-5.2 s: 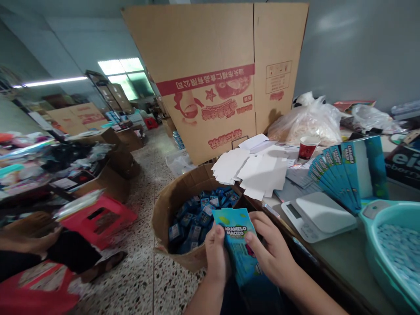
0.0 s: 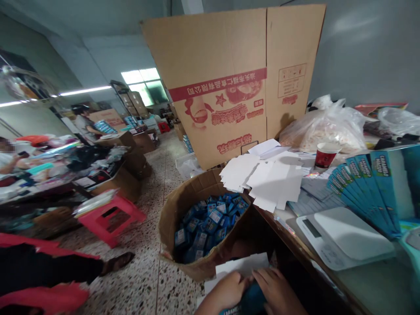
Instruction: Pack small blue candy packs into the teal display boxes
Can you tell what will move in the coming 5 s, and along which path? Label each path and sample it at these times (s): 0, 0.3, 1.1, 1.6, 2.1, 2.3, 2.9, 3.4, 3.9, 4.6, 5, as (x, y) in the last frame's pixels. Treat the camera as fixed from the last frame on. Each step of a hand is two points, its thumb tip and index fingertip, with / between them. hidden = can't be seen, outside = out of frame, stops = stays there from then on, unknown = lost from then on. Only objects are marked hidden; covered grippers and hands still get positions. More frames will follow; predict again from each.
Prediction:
teal display box: (244, 284) (247, 282) (243, 277) (243, 274) (237, 251) (238, 242) (247, 281) (245, 285) (248, 261) (257, 256) (263, 267)
left hand: (252, 278)/(248, 293) (253, 289)/(250, 284) (243, 302)/(236, 289) (242, 299)/(233, 288) (224, 251)/(225, 242) (195, 247)/(191, 242) (240, 302)/(237, 296) (235, 297)/(226, 306) (244, 280)/(240, 258) (252, 256)/(244, 237) (248, 245)/(256, 250)
right hand: (265, 309)/(248, 278) (270, 312)/(255, 294) (264, 299)/(255, 296) (257, 290)/(250, 284) (238, 267)/(241, 235) (251, 264)/(249, 245) outside/(248, 291) (242, 310)/(245, 302) (258, 256)/(260, 227) (268, 255)/(263, 245) (266, 249)/(268, 258)

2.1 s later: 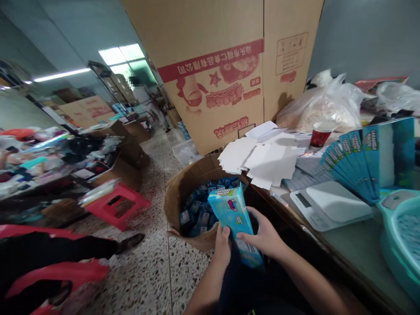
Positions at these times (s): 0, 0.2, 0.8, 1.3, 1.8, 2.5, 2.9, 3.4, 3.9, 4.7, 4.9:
teal display box: (236, 223) (237, 216) (246, 246) (244, 250) (247, 230) (254, 225) (259, 233) (263, 246) (229, 219) (220, 211) (219, 210)
left hand: (225, 223)/(226, 217) (199, 222)/(195, 219) (240, 262)/(237, 258) (236, 259)/(228, 266) (243, 244)/(239, 229) (250, 226)/(242, 212) (246, 217)/(254, 221) (254, 228)/(251, 231) (216, 216)/(238, 217) (224, 227)/(233, 224) (223, 226)/(228, 218)
right hand: (237, 235)/(240, 209) (249, 232)/(247, 218) (246, 271)/(247, 254) (242, 268)/(245, 262) (255, 225)/(257, 202) (264, 224)/(259, 216) (262, 219)/(264, 226) (260, 233)/(267, 243) (242, 237)/(238, 235) (230, 269)/(224, 259) (228, 246)/(234, 250)

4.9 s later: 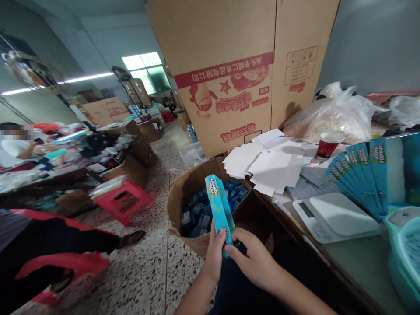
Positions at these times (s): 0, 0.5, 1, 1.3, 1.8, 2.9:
teal display box: (220, 210) (227, 215) outside outside (411, 133) (405, 141)
fanned stack of teal display boxes: (371, 178) (371, 178) (371, 178) (371, 178) (394, 155) (387, 151)
right hand: (226, 245)/(232, 250) (232, 238)/(235, 243) outside outside (395, 167)/(407, 176) unknown

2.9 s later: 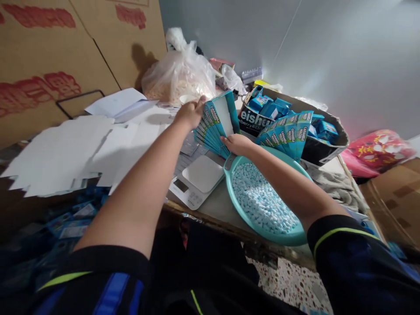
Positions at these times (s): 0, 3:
teal display box: (224, 116) (230, 109)
fanned stack of teal display boxes: (213, 129) (202, 124)
left hand: (208, 94)/(209, 104) (192, 125)/(185, 105)

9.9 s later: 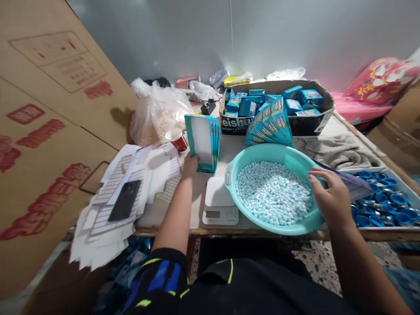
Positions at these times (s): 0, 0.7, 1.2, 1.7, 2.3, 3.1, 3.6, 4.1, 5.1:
fanned stack of teal display boxes: (270, 123) (270, 123) (270, 123) (262, 127) (273, 25) (127, 160) (136, 154) stops
small stack of teal display boxes: hidden hidden hidden hidden (256, 143) (256, 143) (260, 134) (260, 137) (148, 108)
teal basin of candies: (274, 190) (274, 186) (273, 191) (260, 185) stops
right hand: (310, 177)/(307, 176) (312, 171)/(316, 164) (306, 182)/(314, 170) (269, 143)/(272, 140) (253, 100)/(271, 86) (118, 173)/(126, 167) (271, 144)/(271, 135) (276, 150)/(275, 147) (183, 132)/(167, 124)

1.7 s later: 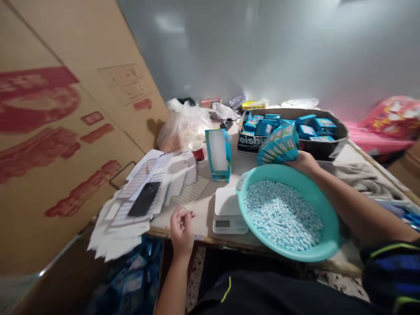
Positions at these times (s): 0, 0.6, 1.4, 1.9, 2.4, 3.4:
fanned stack of teal display boxes: (279, 145) (296, 69) (155, 162) (164, 157) stops
small stack of teal display boxes: hidden (272, 160) (272, 160) (276, 151) (276, 155) (191, 121)
left hand: (189, 213)/(183, 205) (156, 230)/(156, 226) (161, 213)/(160, 208) unknown
right hand: (285, 161)/(288, 159) (275, 122)/(292, 112) (150, 171)/(156, 167) (288, 162)/(287, 153) (291, 169)/(290, 166) (215, 142)/(202, 134)

